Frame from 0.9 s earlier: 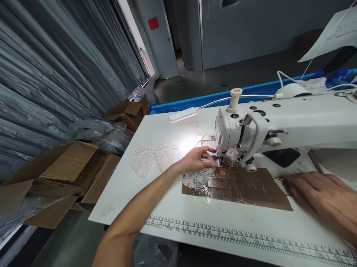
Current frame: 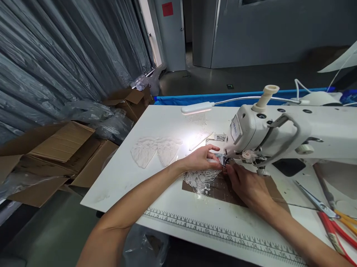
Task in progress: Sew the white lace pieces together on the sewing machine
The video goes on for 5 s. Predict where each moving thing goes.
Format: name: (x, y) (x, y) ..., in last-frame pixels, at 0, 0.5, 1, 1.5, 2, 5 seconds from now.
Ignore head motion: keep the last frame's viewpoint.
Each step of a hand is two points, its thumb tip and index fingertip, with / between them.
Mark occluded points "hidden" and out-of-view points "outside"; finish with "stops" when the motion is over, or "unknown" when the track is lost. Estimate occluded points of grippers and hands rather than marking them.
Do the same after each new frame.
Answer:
blue-handled thread snips: hidden (227, 166) (229, 171) (232, 173) (224, 168) hidden
left hand: (224, 170)/(221, 151) (224, 171)/(220, 150) (218, 175)/(222, 146) (214, 166)/(216, 147) (222, 174)/(223, 154) (143, 146)/(144, 144)
right hand: (228, 167)/(229, 175) (228, 165)/(226, 171) (221, 169)/(222, 173) (223, 171)/(224, 172) (225, 169)/(229, 182) unknown

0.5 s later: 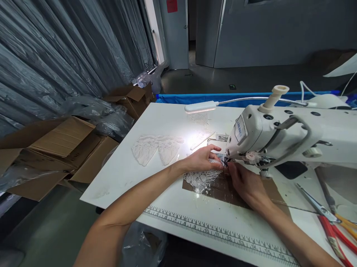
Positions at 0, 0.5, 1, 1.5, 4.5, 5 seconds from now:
blue-handled thread snips: (228, 166) (230, 171) (233, 174) (225, 169) hidden hidden
left hand: (225, 171)/(222, 151) (219, 175)/(224, 147) (215, 166)/(218, 147) (224, 174)/(225, 154) (144, 143)/(145, 142) (139, 140)/(142, 139)
right hand: (230, 165)/(227, 172) (223, 169)/(223, 173) (224, 171)/(225, 172) (226, 169)/(229, 183) unknown

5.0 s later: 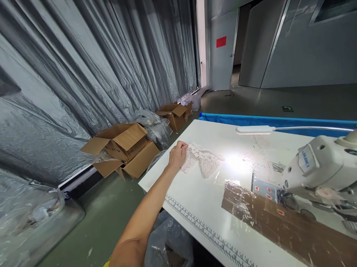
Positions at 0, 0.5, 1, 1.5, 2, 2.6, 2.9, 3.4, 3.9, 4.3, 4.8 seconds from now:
white lace piece: (190, 156) (239, 205) (266, 229) (308, 238) (266, 223) (258, 214) (254, 210) (255, 211) (254, 211) (259, 213) (259, 216)
left hand: (185, 147)/(187, 148) (242, 206)/(247, 202) (254, 197)/(264, 203) (275, 238)/(282, 230) (272, 219)/(262, 191) (260, 202)/(249, 180) (256, 198)/(246, 181) (257, 198)/(245, 181) (256, 199)/(245, 180) (262, 199)/(260, 196) (272, 214)/(271, 204)

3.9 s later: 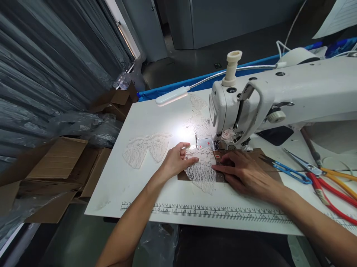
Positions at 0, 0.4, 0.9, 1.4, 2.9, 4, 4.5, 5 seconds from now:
white lace piece: (202, 170) (204, 170) (206, 172) (204, 168) (205, 178) stops
left hand: (200, 160)/(191, 147) (203, 159)/(202, 155) (212, 165)/(212, 157) (204, 189)/(203, 185) (208, 161)/(205, 162) (212, 162)/(208, 145) stops
right hand: (226, 175)/(212, 169) (226, 174)/(211, 169) (227, 174)/(211, 169) (227, 173)/(213, 169) (220, 168)/(216, 150) (215, 160)/(213, 148) stops

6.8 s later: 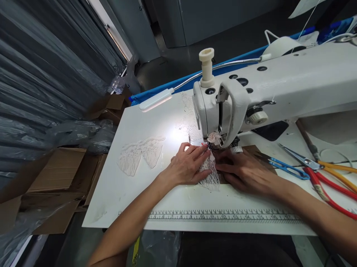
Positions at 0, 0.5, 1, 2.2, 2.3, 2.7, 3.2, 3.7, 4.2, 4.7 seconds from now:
white lace piece: (208, 169) (206, 169) (206, 168) (203, 166) (204, 166) (204, 166) (204, 165) (202, 162) stops
left hand: (210, 171)/(210, 155) (202, 174)/(210, 155) (211, 170)/(210, 155) (209, 166)/(210, 152) (209, 167)/(210, 152) (208, 166)/(210, 152) (208, 167)/(210, 153) (209, 171)/(209, 160) stops
right hand: (226, 174)/(213, 171) (226, 173)/(214, 171) (226, 172)/(211, 165) (225, 171)/(209, 163) (224, 171)/(210, 163) (224, 172)/(210, 163) (224, 165)/(212, 161) (228, 154)/(218, 151) (223, 166)/(210, 159) (223, 166)/(211, 158)

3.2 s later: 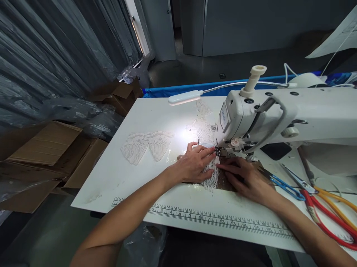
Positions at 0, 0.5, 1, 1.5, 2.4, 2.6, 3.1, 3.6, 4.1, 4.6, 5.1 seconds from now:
white lace piece: (209, 168) (208, 165) (209, 165) (208, 164) (207, 152) (207, 150) stops
left hand: (214, 170)/(216, 158) (214, 174)/(215, 165) (215, 175)/(216, 165) (215, 174)/(216, 164) (218, 170)/(215, 156) (218, 168)/(215, 155) (214, 176)/(210, 174) (219, 173)/(215, 166) (214, 168)/(214, 169) (214, 172)/(213, 173) (214, 173)/(213, 175)
right hand: (229, 172)/(217, 165) (234, 162)/(224, 158) (227, 172)/(216, 164) (227, 172)/(216, 163) (230, 169)/(220, 158) (237, 164)/(227, 159) (238, 162)/(227, 161) (222, 172)/(220, 169) (226, 176)/(214, 172) (229, 182)/(216, 180) (230, 169)/(218, 158)

